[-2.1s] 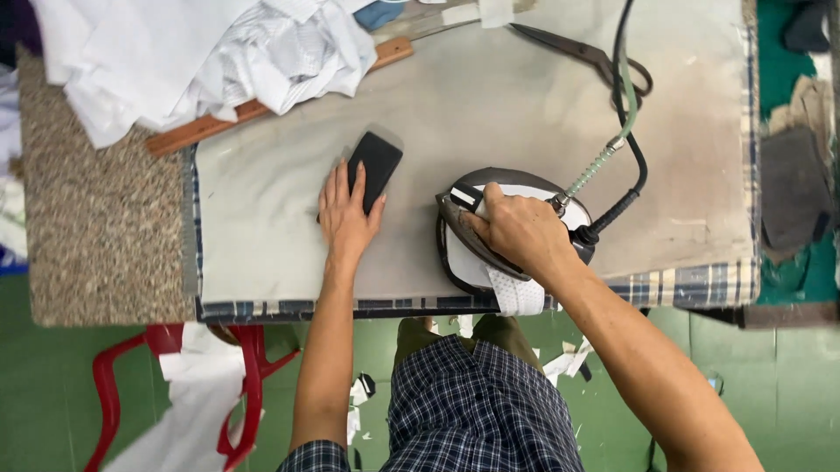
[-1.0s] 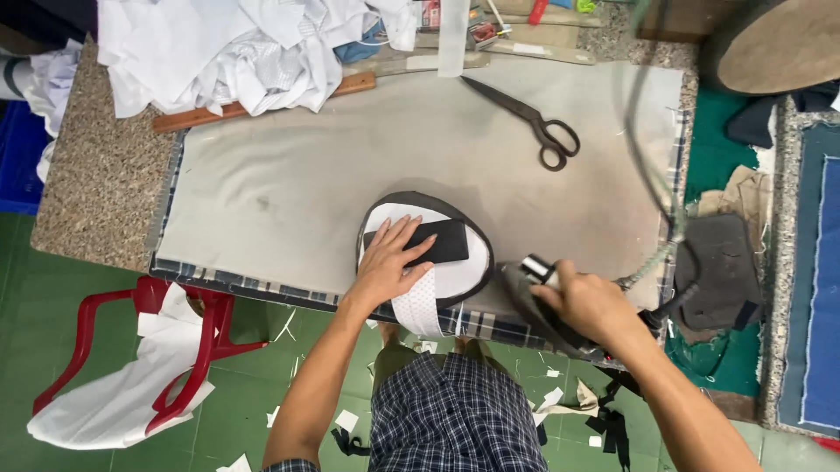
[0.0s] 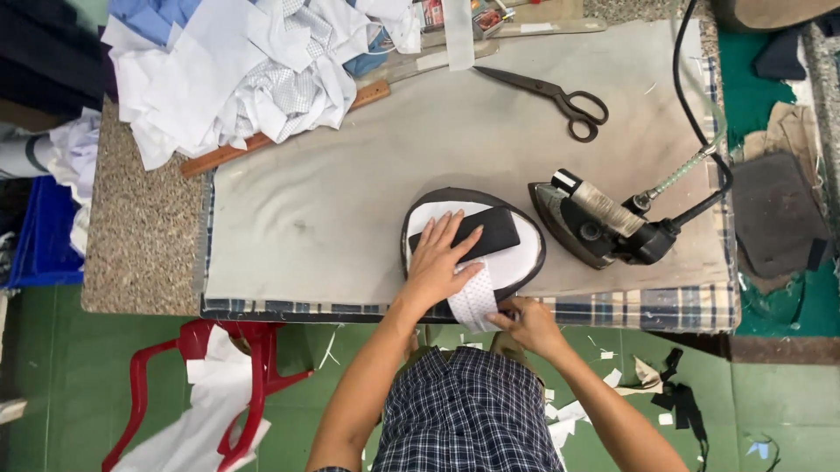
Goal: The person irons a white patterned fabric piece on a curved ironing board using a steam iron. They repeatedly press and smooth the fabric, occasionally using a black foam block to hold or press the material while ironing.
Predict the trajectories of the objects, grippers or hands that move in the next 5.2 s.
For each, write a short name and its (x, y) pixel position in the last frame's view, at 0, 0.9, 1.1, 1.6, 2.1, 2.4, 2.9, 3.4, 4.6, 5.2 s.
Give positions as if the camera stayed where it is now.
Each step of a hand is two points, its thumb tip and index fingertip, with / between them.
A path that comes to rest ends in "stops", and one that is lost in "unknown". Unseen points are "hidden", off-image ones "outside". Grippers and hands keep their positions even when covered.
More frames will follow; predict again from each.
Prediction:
black foam block: (470, 236) (325, 255) stops
white patterned fabric strip: (472, 299) (414, 288) (416, 304) (402, 321) (412, 298) (383, 300) (407, 309) (413, 298) (403, 322) (426, 320)
left hand: (481, 264)/(483, 231) (404, 278)/(408, 265) (422, 303)/(421, 294) (379, 289)/(382, 282) (377, 291)/(347, 261) (388, 285)/(390, 306) (414, 320)/(419, 314) (418, 308)/(416, 287) (405, 310)/(405, 310) (427, 316)/(423, 311)
right hand: (485, 319)/(497, 311) (449, 328)/(446, 324) (439, 299)/(431, 287) (424, 305)/(423, 317) (436, 274)/(435, 279) (396, 319)/(384, 300) (433, 278)/(443, 301) (430, 298)/(430, 306) (418, 329)/(415, 308) (432, 316)/(434, 309)

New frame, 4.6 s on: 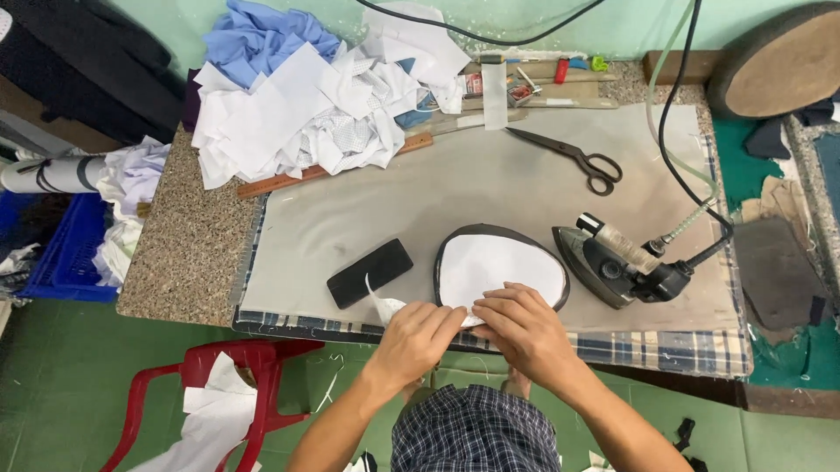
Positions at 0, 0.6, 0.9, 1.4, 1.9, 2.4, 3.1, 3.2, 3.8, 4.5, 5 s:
white patterned fabric strip: (466, 317) (478, 321) (467, 311) (493, 313) (487, 313) (485, 312) (489, 313) (486, 318) (497, 303) (495, 312) (493, 310)
left hand: (460, 313)/(462, 312) (477, 324)/(474, 318) (455, 319)/(453, 311) (484, 315)/(485, 311) (481, 315)/(483, 316) (476, 315)/(473, 306) (470, 309)/(472, 308) (475, 308)/(476, 316) (481, 295)/(480, 297) (487, 302)/(484, 303) (478, 304)/(474, 308)
right hand: (473, 331)/(473, 310) (484, 322)/(485, 316) (604, 260)/(623, 234) (503, 324)/(508, 303) (506, 317)/(491, 304) (526, 314)/(499, 313) (520, 315)/(499, 312) (521, 322)/(488, 312) (510, 298)/(490, 298) (506, 308)/(490, 310) (494, 311)/(489, 307)

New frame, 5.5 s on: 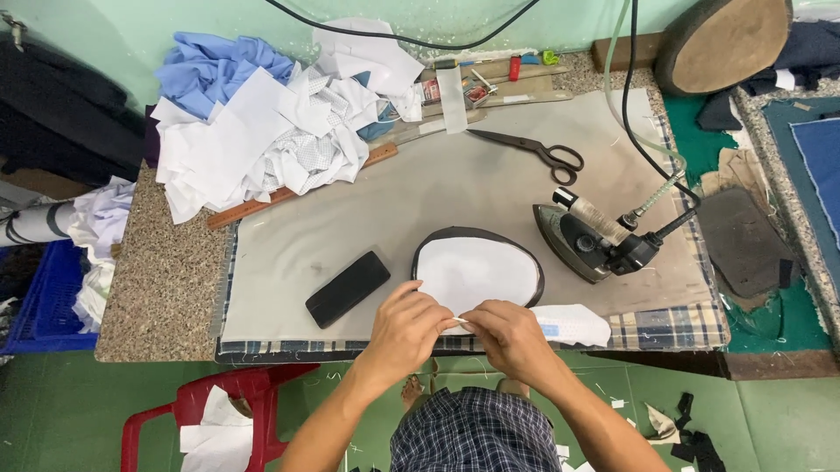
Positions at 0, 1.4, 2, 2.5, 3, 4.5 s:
steam iron: (593, 236) (593, 236) (593, 236) (593, 236) (593, 236) (499, 284)
white patterned fabric strip: (472, 324) (451, 223) (459, 254) (457, 242) (463, 242) (428, 243)
oval white-topped pressing pad: (478, 274) (480, 278) (480, 303) stops
left hand: (456, 318)/(452, 322) (453, 303)/(454, 273) (465, 360)/(475, 316) (481, 334)/(467, 276) (480, 342)/(466, 274) (480, 335)/(445, 264)
right hand: (467, 321)/(462, 324) (522, 266)/(533, 260) (520, 330)/(510, 313) (501, 368)/(485, 348) (500, 369)/(487, 353) (468, 267)/(496, 259)

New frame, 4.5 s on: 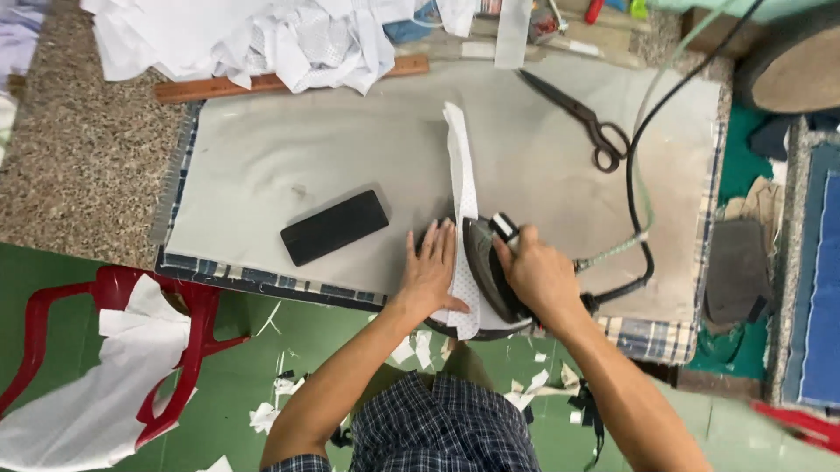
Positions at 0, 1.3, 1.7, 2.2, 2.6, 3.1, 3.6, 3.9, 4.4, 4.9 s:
steam iron: (514, 271) (503, 289) (502, 300) (500, 278) (492, 288) (482, 300) (484, 285) (485, 279) (485, 292) (493, 298)
black foam block: (335, 227) (335, 227) (335, 227) (335, 227) (335, 227) (335, 227) (335, 227) (335, 227) (335, 227) (350, 207)
white patterned fabric strip: (465, 220) (465, 195) stops
left hand: (472, 313)/(454, 228) (464, 325)/(436, 245) (458, 303)/(425, 245) (459, 321)/(422, 251) (456, 319)/(420, 249) (433, 312)/(412, 250) (446, 328)/(412, 250) (449, 323)/(412, 249) (408, 290)/(403, 240) (361, 232)/(353, 194)
right hand: (489, 248)/(519, 244) (500, 249)/(520, 246) (490, 262)/(518, 270) (493, 241)/(521, 258) unknown

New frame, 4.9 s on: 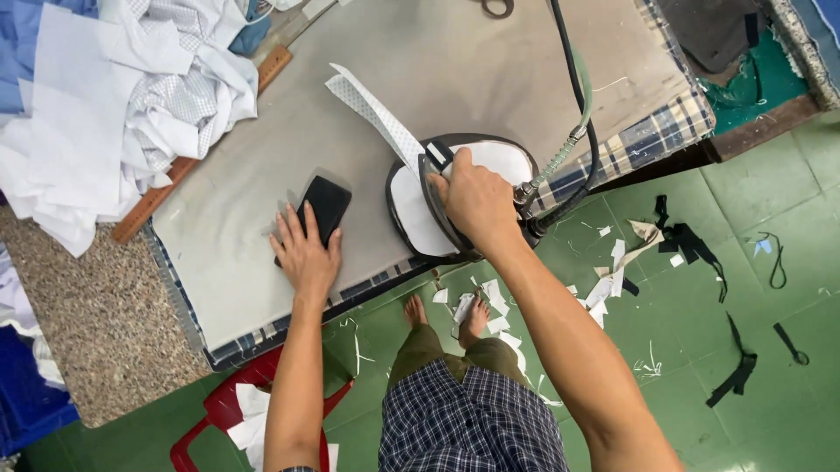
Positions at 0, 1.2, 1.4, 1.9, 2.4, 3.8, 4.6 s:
steam iron: (466, 199) (463, 198) (464, 198) (469, 206) (537, 210) (508, 92) (508, 92)
black foam block: (315, 218) (322, 187) (322, 187) (325, 204) (425, 185) (454, 187) (443, 197)
left hand: (338, 230)/(308, 205) (423, 203)/(399, 153) (390, 201)/(358, 159) (346, 216)/(330, 182) (453, 193)/(419, 161) (475, 178)/(447, 164) (461, 186)/(426, 166)
right hand: (433, 177)/(461, 178) (433, 173)/(463, 176) (435, 170)/(466, 175) (437, 182)/(469, 183) (519, 235)/(529, 212) (599, 153)/(591, 138) (531, 210)/(529, 194)

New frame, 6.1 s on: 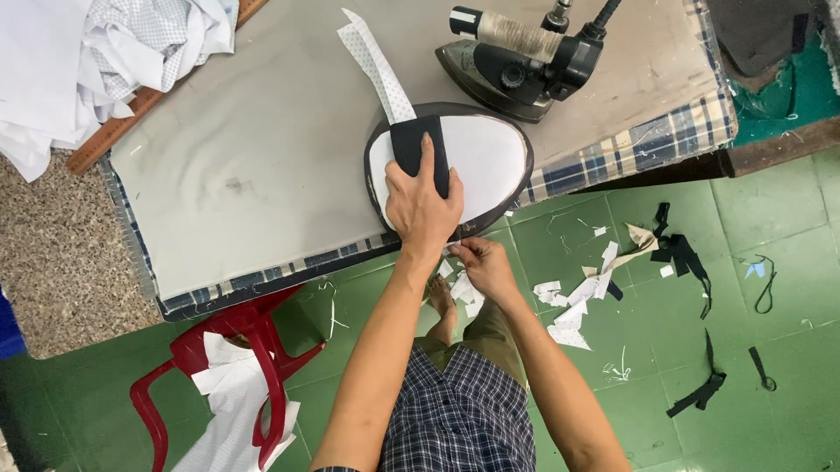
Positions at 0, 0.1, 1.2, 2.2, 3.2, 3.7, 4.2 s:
black foam block: (421, 164) (421, 164) (428, 196) (327, 180) (319, 209) stops
white patterned fabric strip: (392, 94) (392, 94) (392, 94) (392, 94) (424, 163) (425, 172) (429, 173)
left hand: (451, 172)/(427, 139) (451, 171)/(427, 138) (456, 197)/(432, 164) (358, 186)/(327, 160) (457, 232)/(456, 213) (454, 242)/(420, 154) (452, 229)/(424, 150)
right hand: (452, 245)/(450, 248) (452, 246)/(451, 247) (457, 246)/(459, 249) (499, 264)/(502, 248) (392, 113)/(405, 112) (399, 100)/(407, 111) (559, 88)/(550, 37)

